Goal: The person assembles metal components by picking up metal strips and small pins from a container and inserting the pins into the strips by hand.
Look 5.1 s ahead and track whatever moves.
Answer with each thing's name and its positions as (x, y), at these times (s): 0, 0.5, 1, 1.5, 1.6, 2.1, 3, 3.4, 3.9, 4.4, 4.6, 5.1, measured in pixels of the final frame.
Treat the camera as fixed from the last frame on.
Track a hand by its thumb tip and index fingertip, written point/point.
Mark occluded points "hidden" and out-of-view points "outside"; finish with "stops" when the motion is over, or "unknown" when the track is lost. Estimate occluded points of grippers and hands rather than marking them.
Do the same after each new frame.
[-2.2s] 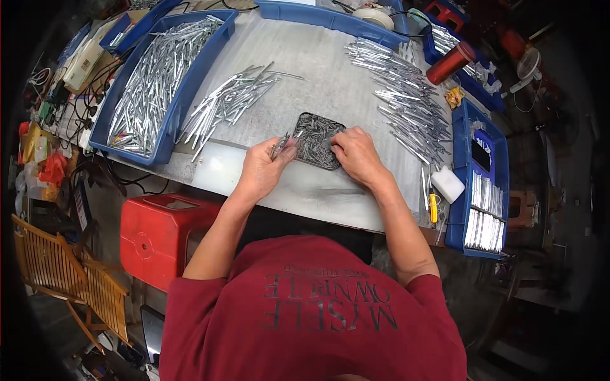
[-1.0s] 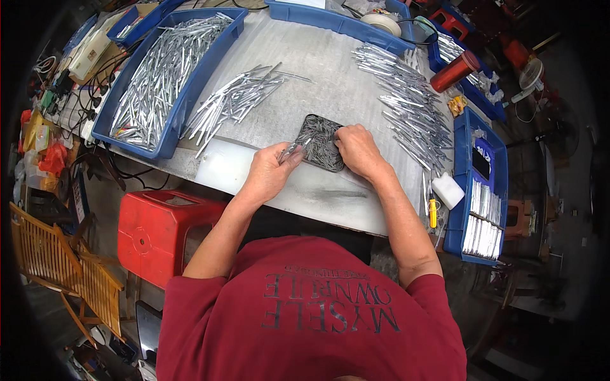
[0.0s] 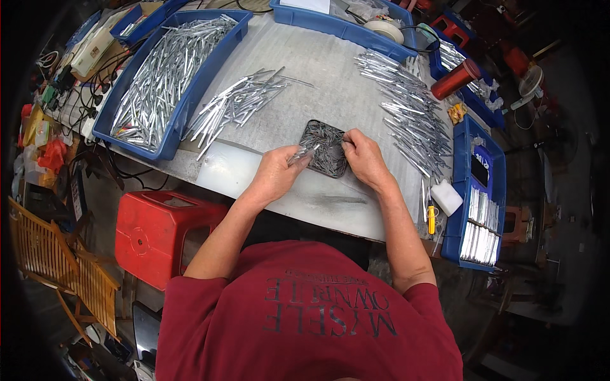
bundle of silver metal strips: (301, 154) (309, 165) (311, 169) (311, 168) (312, 164) (315, 159) (370, 72) (379, 63) (379, 63) (377, 66) hidden hidden
left hand: (307, 158)/(306, 156) (318, 167)/(319, 161) (308, 168)/(317, 164) (309, 171)/(318, 167) (316, 169)/(321, 163) (320, 164)/(321, 157) (370, 80)/(369, 75) (377, 71)/(379, 64) (387, 72)/(385, 65) (389, 77)/(391, 68) (394, 80)/(391, 69) (399, 73)/(394, 63)
right hand: (345, 144)/(345, 139) (341, 156)/(338, 145) (338, 161)/(335, 152) (336, 163)/(329, 153) (340, 153)/(337, 145) (341, 153)/(340, 155) (359, 166)/(359, 164) stops

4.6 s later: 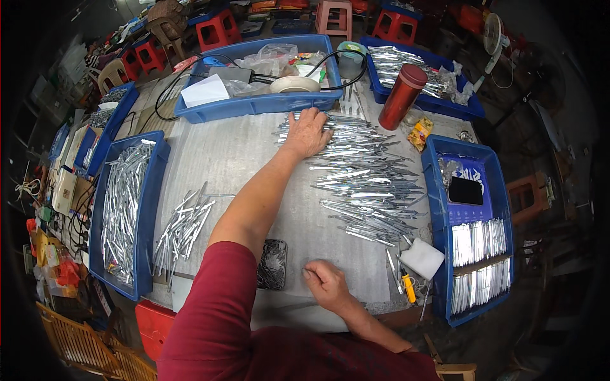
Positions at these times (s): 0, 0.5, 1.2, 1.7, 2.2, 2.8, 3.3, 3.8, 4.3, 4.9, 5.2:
small bunch of silver metal strips: hidden hidden hidden (200, 202) (247, 263) (254, 295) (238, 301) (241, 299) (240, 283) (254, 275) (255, 279)
left hand: (331, 132)/(324, 119) (329, 125)/(322, 114) (180, 195)/(177, 188) (213, 210)/(211, 204) (247, 259)/(244, 258) (255, 295)/(259, 290) (235, 296)/(242, 297) (240, 295)/(246, 296) (244, 282)/(250, 280) (258, 280)/(257, 271) (259, 281)/(257, 274)
right hand: (306, 272)/(307, 268) (305, 270)/(307, 266) (315, 257)/(315, 256) (318, 252)/(318, 252) (315, 254)/(313, 253) (280, 295)/(283, 294) (286, 257)/(287, 251) (292, 252)/(290, 251) (277, 257)/(274, 248) (268, 275)/(261, 263) (270, 275)/(265, 266)

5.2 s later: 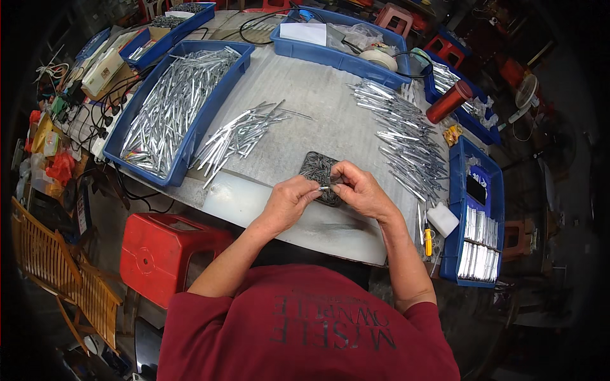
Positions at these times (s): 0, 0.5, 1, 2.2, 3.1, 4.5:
small bunch of silver metal strips: (315, 190) (317, 195) (317, 188) (237, 135) (231, 139) (299, 188)
left hand: (319, 193)/(318, 186) (322, 198)/(319, 195) (320, 193)/(319, 190) (244, 142)/(244, 141) (240, 143)/(240, 134) (312, 191)/(311, 183)
right hand: (335, 187)/(333, 178) (337, 192)/(331, 181) (336, 183)/(334, 176) (342, 188)/(341, 191) (344, 194)/(341, 197) (336, 192)/(335, 188)

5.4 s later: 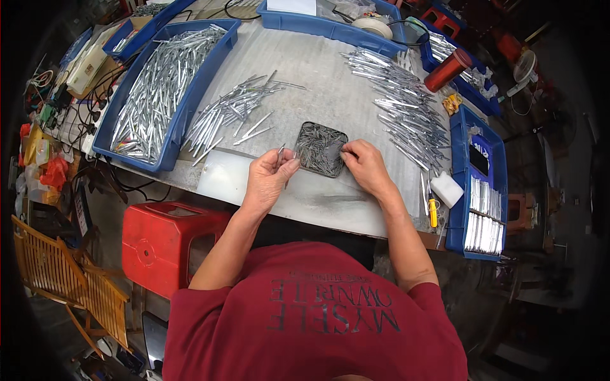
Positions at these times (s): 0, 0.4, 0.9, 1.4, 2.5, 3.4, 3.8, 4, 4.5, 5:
small bunch of silver metal strips: (280, 159) (279, 161) (280, 161) (297, 160) (316, 165) (314, 164) (313, 159) (285, 136) (233, 134) (283, 150)
silver metal strip: (253, 135) (253, 135) (253, 135) (253, 135) (253, 135) (253, 135) (253, 135) (253, 135) (252, 137) (301, 162)
left hand: (297, 158)/(296, 156) (297, 167)/(295, 162) (296, 167)/(295, 164) (302, 163)/(301, 157) (307, 165)/(312, 161) (315, 166)/(316, 161) (313, 163)/(314, 156) (283, 143)/(284, 134) (240, 140)/(235, 139) (289, 157)/(286, 152)
right hand: (347, 154)/(347, 150) (334, 154)/(334, 153) (341, 150)/(337, 147) (339, 144)/(335, 133) (335, 160)/(328, 150) (332, 156)/(334, 158) (330, 151)/(330, 154) (341, 142)/(336, 142) (343, 150)/(339, 154) (323, 166)/(322, 161)

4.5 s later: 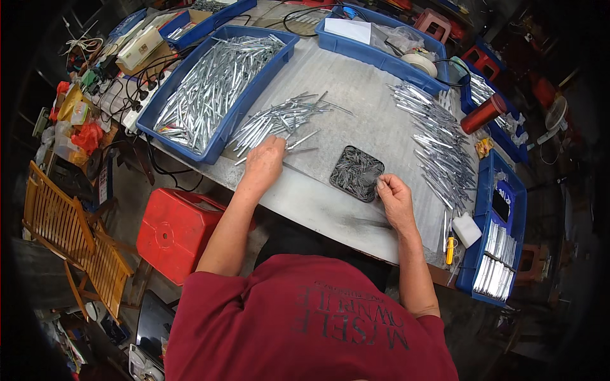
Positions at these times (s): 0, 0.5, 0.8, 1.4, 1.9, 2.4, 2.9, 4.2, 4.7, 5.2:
small bunch of silver metal strips: (278, 145) (325, 170) (333, 173) (332, 182) (336, 183) (345, 187) (349, 191) (355, 187) (352, 180) (295, 138)
silver metal strip: (296, 151) (340, 184) (344, 184) hidden hidden hidden hidden hidden hidden hidden
left hand: (284, 152)/(279, 150) (329, 177)/(327, 172) (349, 178)/(347, 175) (344, 187)/(343, 186) (346, 187)/(343, 189) (351, 194)/(349, 194) (355, 198)/(355, 192) (357, 193)/(355, 192) (355, 187)/(352, 187) (297, 145)/(292, 141)
right hand: (379, 180)/(374, 182) (359, 192)/(359, 186) (354, 198)/(355, 197) (372, 180)/(371, 179) (378, 174)/(378, 170) (376, 178)/(372, 175) (373, 180)/(369, 181) (378, 176)/(374, 180) (373, 176)/(369, 178) (384, 178)/(378, 179)

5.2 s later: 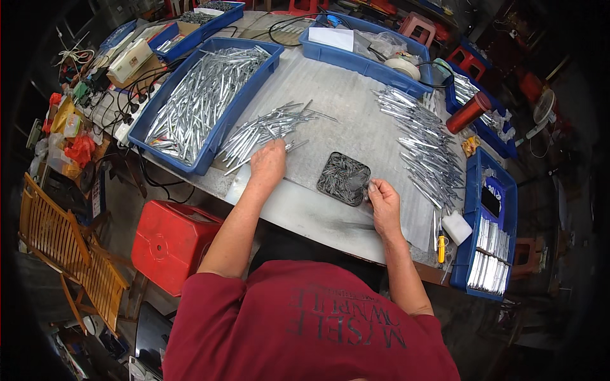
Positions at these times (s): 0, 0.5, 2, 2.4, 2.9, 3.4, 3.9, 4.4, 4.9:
small bunch of silver metal strips: (282, 147) (325, 187) (315, 190) (319, 190) (324, 190) (332, 191) (338, 193) stops
silver metal strip: (294, 147) (339, 194) hidden hidden hidden hidden hidden hidden hidden
left hand: (285, 153)/(279, 150) (330, 195)/(327, 189) (329, 195)/(329, 195) (332, 196)/(331, 196) (336, 195)/(335, 196) (342, 197)/(341, 195) stops
right hand: (371, 182)/(365, 183) (357, 195)/(356, 190) (361, 179)/(361, 178) (363, 179)/(356, 173) (361, 178)/(356, 174) (356, 181)/(353, 184) stops

